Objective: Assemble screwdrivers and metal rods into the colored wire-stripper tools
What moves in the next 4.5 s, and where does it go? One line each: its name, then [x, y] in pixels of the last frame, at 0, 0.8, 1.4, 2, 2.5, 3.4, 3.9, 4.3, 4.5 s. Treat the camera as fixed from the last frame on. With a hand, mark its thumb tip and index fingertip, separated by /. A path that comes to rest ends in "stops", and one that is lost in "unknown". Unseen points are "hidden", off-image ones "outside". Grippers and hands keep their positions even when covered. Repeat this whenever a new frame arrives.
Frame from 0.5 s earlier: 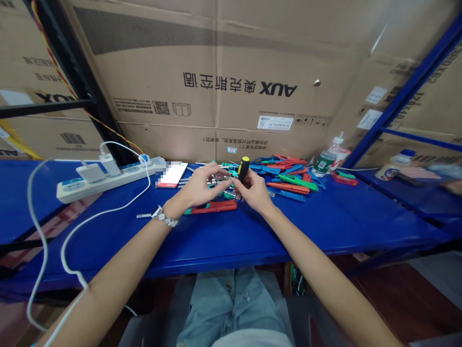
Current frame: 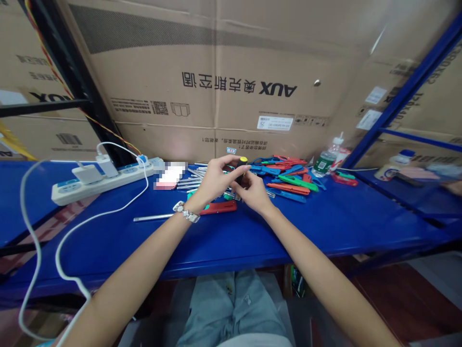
left hand: [249, 168]/[247, 165] [245, 160]/[245, 163] [249, 159]/[246, 156] [251, 159]/[241, 160] [253, 162]/[244, 162] [230, 166]/[236, 165] [231, 209]/[232, 206] stops

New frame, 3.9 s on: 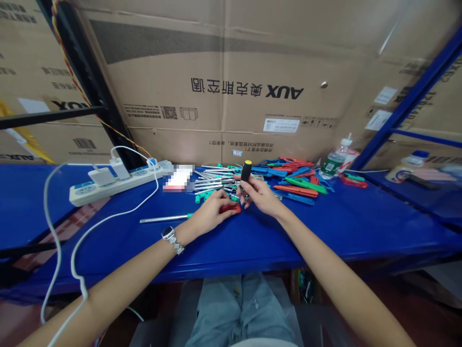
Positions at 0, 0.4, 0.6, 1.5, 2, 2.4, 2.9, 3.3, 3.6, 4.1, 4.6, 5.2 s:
black and yellow screwdriver: [244, 179] [241, 179] [241, 180] [262, 207] [264, 200] [264, 209] stops
red tool with metal rod: [206, 213] [208, 213] [210, 213] [212, 212] [222, 214] [243, 187] [233, 155] [233, 162] stops
metal rod with wire and clear tank: hidden hidden hidden hidden hidden hidden hidden hidden hidden hidden [233, 160] [237, 141]
left hand: [239, 211]/[240, 208] [240, 211]/[242, 211] [241, 211]/[243, 209] [227, 220]/[222, 210] [230, 215]/[224, 209] [243, 194]/[242, 184] [222, 158]/[226, 157] [220, 162]/[224, 163] [221, 167]/[221, 168] [220, 172]/[220, 171] [223, 158]/[226, 157] [227, 141]/[227, 140]
right hand: [238, 182]/[235, 183] [230, 186]/[236, 183] [238, 186]/[234, 185] [255, 208]/[270, 215] [256, 196]/[265, 194] [251, 195]/[244, 185] [250, 161]/[247, 155] [249, 162]/[248, 158] [256, 168]/[255, 167] [251, 170]/[250, 169] [247, 166]/[246, 166] [241, 150]/[244, 154]

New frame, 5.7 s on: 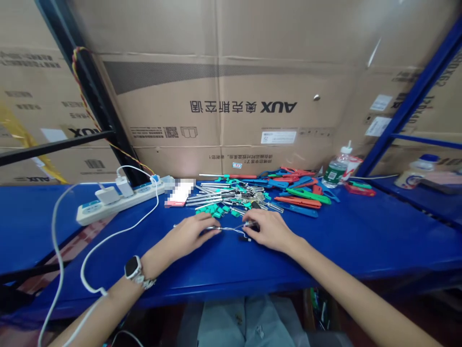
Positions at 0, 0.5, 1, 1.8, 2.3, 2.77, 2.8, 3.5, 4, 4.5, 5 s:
metal rod with wire and clear tank: [222, 228] [225, 228] [225, 228] [225, 228] [225, 228] [225, 228] [225, 228] [225, 228] [225, 228] [224, 216] [248, 182]
blue plastic handle shell: hidden hidden hidden hidden [236, 194] [227, 213] [227, 214] [229, 207] [221, 197] [219, 196] [236, 227]
left hand: [220, 229]/[221, 229] [238, 214]/[240, 214] [252, 172]/[253, 174] [227, 168]/[229, 175] [218, 190]/[219, 198] [217, 199]/[206, 210] [217, 199]/[207, 211] [221, 203]/[219, 203] [213, 204]/[212, 195] [212, 202]/[211, 192] [232, 231]/[227, 223]
right hand: [245, 226]/[244, 223] [275, 205]/[267, 202] [267, 186]/[263, 178] [265, 190]/[261, 187] [254, 189]/[254, 192] [240, 188]/[241, 190] [238, 190]/[238, 192] [232, 212]/[229, 204] [238, 209]/[241, 207] [224, 216]/[231, 220] [245, 180]/[247, 185]

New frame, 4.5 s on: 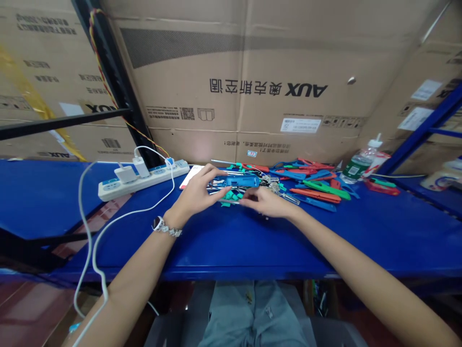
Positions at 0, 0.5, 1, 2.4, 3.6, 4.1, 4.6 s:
metal rod with wire and clear tank: [237, 203] [265, 170] [234, 185] [215, 212] [224, 215] stops
blue plastic handle shell: [238, 181] [251, 214] [252, 218] [252, 218] [259, 226] [253, 224] [252, 223]
left hand: [230, 187]/[229, 177] [247, 218]/[242, 210] [237, 169]/[237, 180] [217, 201]/[202, 218] [249, 216]/[249, 221] [247, 226]/[246, 222] [246, 225]/[244, 223]
right hand: [239, 202]/[245, 207] [266, 167]/[267, 173] [239, 190]/[243, 192] [253, 208]/[250, 207] [257, 230]/[253, 221] [256, 230]/[253, 227] [252, 227]/[253, 225]

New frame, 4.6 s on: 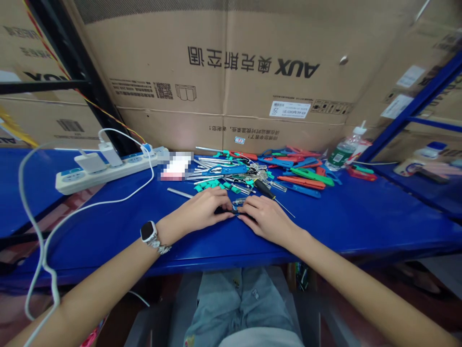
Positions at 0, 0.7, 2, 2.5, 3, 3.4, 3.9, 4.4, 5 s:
metal rod with wire and clear tank: [209, 204] [204, 200] [203, 198] [209, 198] stops
left hand: [233, 215]/[231, 213] [226, 204]/[228, 207] [235, 210]/[230, 213] [239, 203]/[235, 195] [239, 203]/[235, 199] [238, 220]/[234, 206] [237, 214]/[232, 205] [241, 212]/[236, 203] [241, 212]/[237, 202]
right hand: [239, 217]/[240, 214] [237, 211]/[233, 209] [239, 195]/[237, 196] [241, 194]/[236, 200] [240, 196]/[246, 206] [244, 195]/[246, 205] [243, 200]/[246, 206] stops

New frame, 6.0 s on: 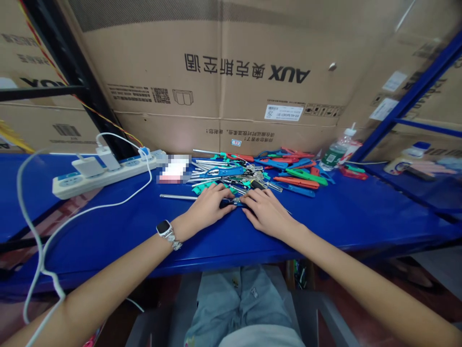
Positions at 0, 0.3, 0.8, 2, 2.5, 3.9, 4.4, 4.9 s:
small green plastic piece: hidden hidden hidden hidden [210, 190] [229, 182] [224, 190] [223, 197]
left hand: [235, 206]/[233, 201] [234, 205]/[235, 197] [234, 206]/[236, 199] [232, 209]/[239, 194] [220, 200]/[220, 192] [229, 188]/[236, 179] [220, 189]/[224, 191] [220, 193]/[222, 196]
right hand: [243, 209]/[239, 204] [242, 207]/[242, 206] [241, 212]/[238, 202] [248, 192]/[244, 185] [246, 186]/[245, 187] [233, 181]/[232, 187] [227, 190]/[228, 195] [234, 191]/[234, 194]

